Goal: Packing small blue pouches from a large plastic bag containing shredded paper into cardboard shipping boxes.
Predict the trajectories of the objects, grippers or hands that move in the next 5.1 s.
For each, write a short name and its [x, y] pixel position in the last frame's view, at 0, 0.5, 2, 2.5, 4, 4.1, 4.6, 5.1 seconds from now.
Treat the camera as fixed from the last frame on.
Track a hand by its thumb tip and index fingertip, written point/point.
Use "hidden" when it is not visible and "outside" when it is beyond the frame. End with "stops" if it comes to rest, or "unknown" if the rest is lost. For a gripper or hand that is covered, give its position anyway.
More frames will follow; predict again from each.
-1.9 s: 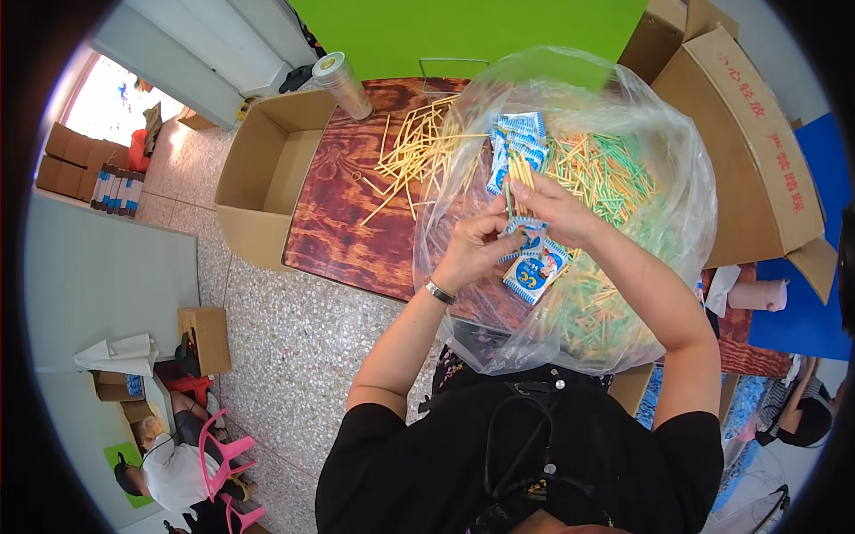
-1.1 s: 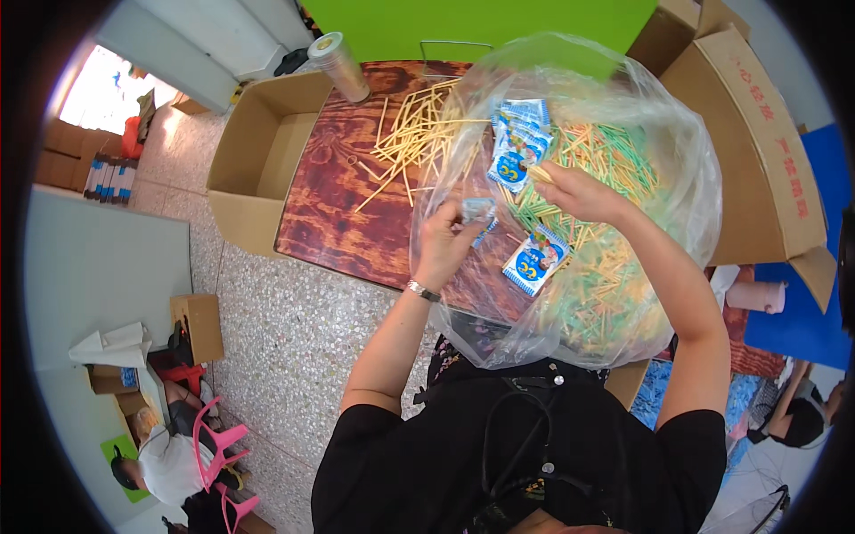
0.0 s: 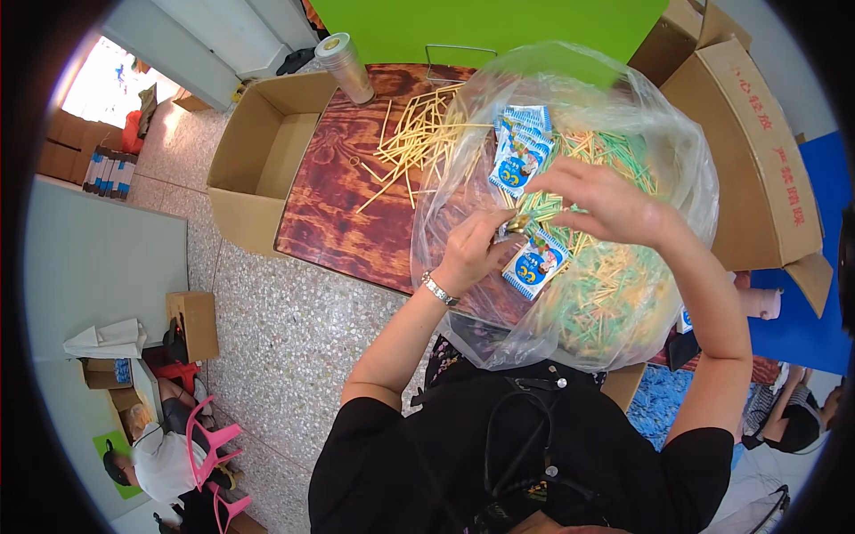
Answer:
small blue pouch: [508, 228] [510, 229] [520, 166] stops
small blue pouch: [536, 264] [536, 264] [551, 249] [554, 217] [539, 211] [539, 205] [481, 200] [482, 205]
bunch of mostly green sticks: hidden hidden hidden hidden [602, 175] [600, 176] [532, 205] [508, 207]
left hand: [514, 236]/[511, 209] [514, 240]/[512, 214] [535, 246]/[532, 234] [547, 232]/[534, 232] [541, 212]/[542, 196] [544, 208]/[545, 189] [489, 205]/[489, 183] [484, 215]/[477, 201]
right hand: [558, 218]/[541, 190] [544, 226]/[536, 217] [567, 235]/[564, 227] [595, 196]/[587, 181] [600, 186]/[597, 187] [597, 190]/[594, 192] [533, 217]/[531, 217] [524, 236]/[527, 229]

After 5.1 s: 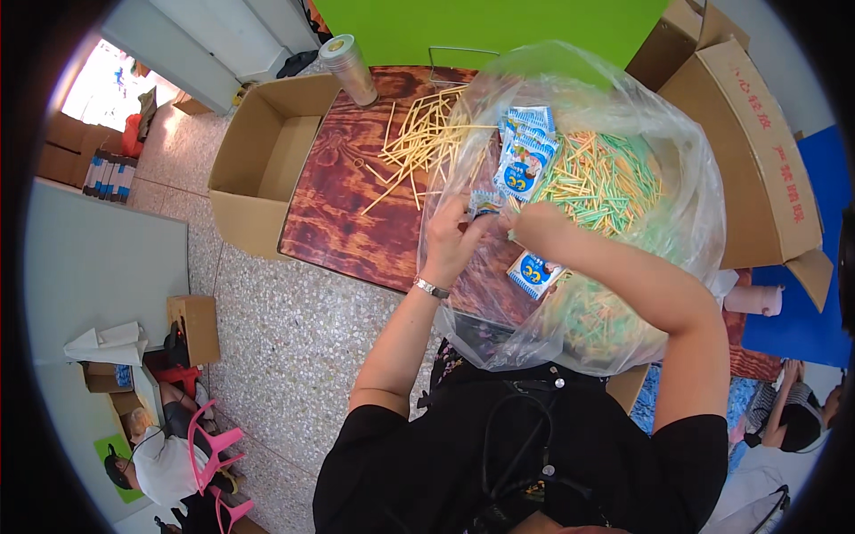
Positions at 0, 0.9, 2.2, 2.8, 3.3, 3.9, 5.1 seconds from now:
small blue pouch: [486, 207] [517, 205] [521, 174] stops
small blue pouch: [534, 274] [534, 274] [533, 267] [556, 249] [560, 221] [556, 221] [557, 251]
bunch of mostly green sticks: [510, 208] [533, 198] hidden hidden hidden hidden hidden
left hand: [487, 216]/[480, 203] [517, 222]/[513, 196] [518, 173]/[509, 154] [540, 245]/[533, 234] [553, 234]/[531, 236] [551, 233]/[535, 234] [554, 259]/[561, 246]
right hand: [526, 237]/[529, 230] [561, 206]/[571, 199] [548, 253]/[559, 236] [565, 235]/[571, 227] [597, 198]/[590, 183] [628, 168]/[626, 160] [568, 189]/[559, 201]

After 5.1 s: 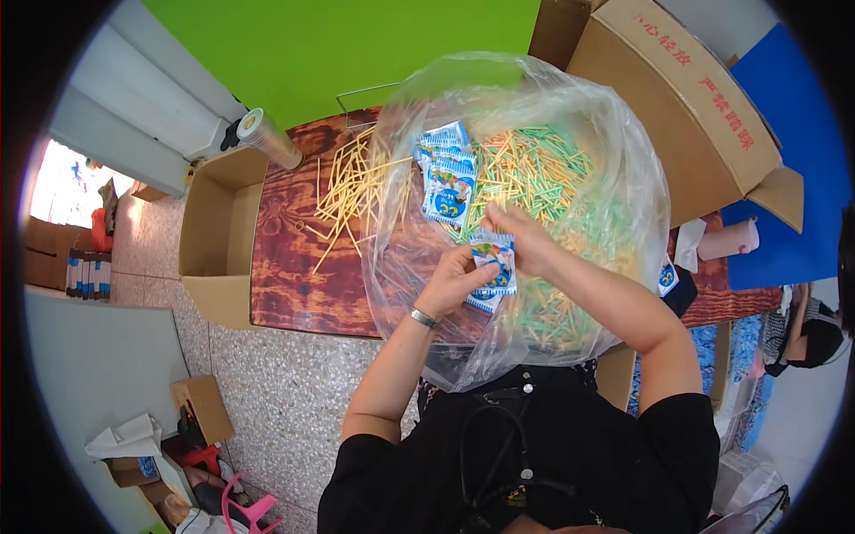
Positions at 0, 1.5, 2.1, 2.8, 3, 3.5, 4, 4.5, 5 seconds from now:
small blue pouch: [493, 263] [409, 236] [422, 232] [445, 236] [443, 233] [441, 222] [448, 218] [445, 199] [443, 207]
small blue pouch: [482, 300] [482, 300] [482, 300] [482, 300] [482, 300] [482, 300] [482, 300] [482, 300] [486, 277]
bunch of yellow and green sticks: [489, 222] [439, 228] [447, 226] [462, 222] [455, 220] [441, 215] hidden hidden hidden
left hand: [495, 270]/[501, 255] [417, 246]/[408, 235] [429, 241]/[412, 232] [448, 248]/[437, 234] [452, 245]/[440, 225] [462, 239]/[443, 214] [448, 232]/[440, 206] [446, 219]/[420, 194] [471, 265]/[457, 236]
right hand: [494, 197]/[489, 211] [465, 249]/[464, 245] [459, 242]/[459, 231] [481, 227]/[482, 208] [477, 221]/[472, 205] [462, 203]/[442, 181] [460, 205]/[455, 189] [473, 216]/[476, 201] [495, 262]/[499, 238]

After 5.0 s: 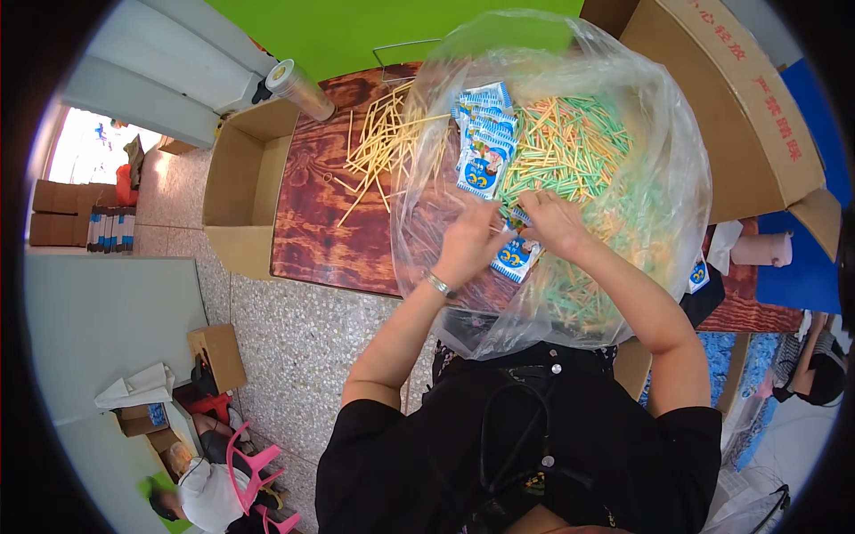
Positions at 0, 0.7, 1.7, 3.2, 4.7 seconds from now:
small blue pouch: [517, 246] [539, 212] [514, 190] [525, 131] [429, 193]
bunch of mostly green sticks: hidden hidden hidden [572, 175] [493, 165]
left hand: [503, 231]/[490, 199] [520, 222]/[519, 220] [507, 216]/[507, 204] [529, 134]/[534, 125] [455, 202]/[434, 207]
right hand: [527, 231]/[534, 207] [530, 207]/[533, 199] [594, 108]/[594, 109] [567, 168]/[563, 179] [502, 179]/[507, 173]

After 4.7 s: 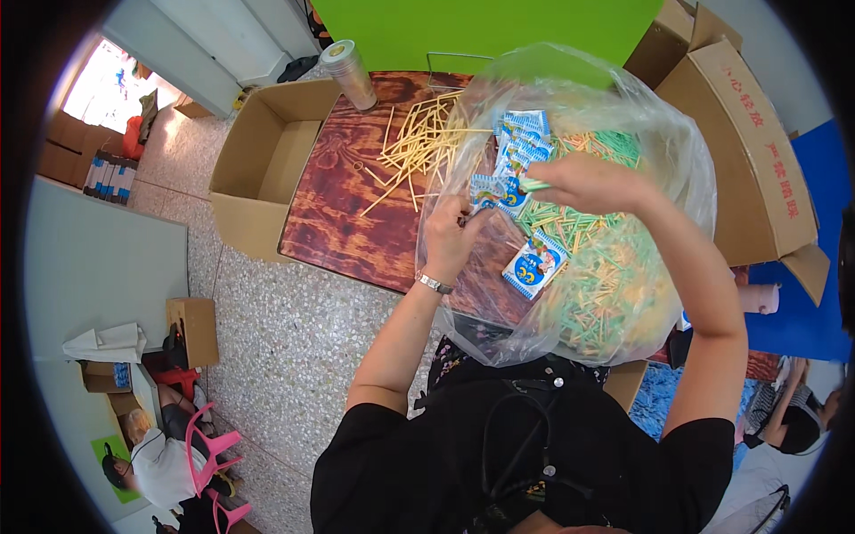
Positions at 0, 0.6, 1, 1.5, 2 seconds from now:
small blue pouch: [488, 195] [505, 203] [512, 199] [509, 191] [513, 189]
left hand: [489, 213]/[468, 213] [489, 215]/[490, 208] [506, 212]/[502, 203] [504, 206]/[493, 179] [516, 222]/[508, 193]
right hand: [541, 199]/[544, 193] [542, 205]/[558, 195] [550, 204]/[537, 162] [530, 187]/[531, 174] [541, 247]/[540, 227]

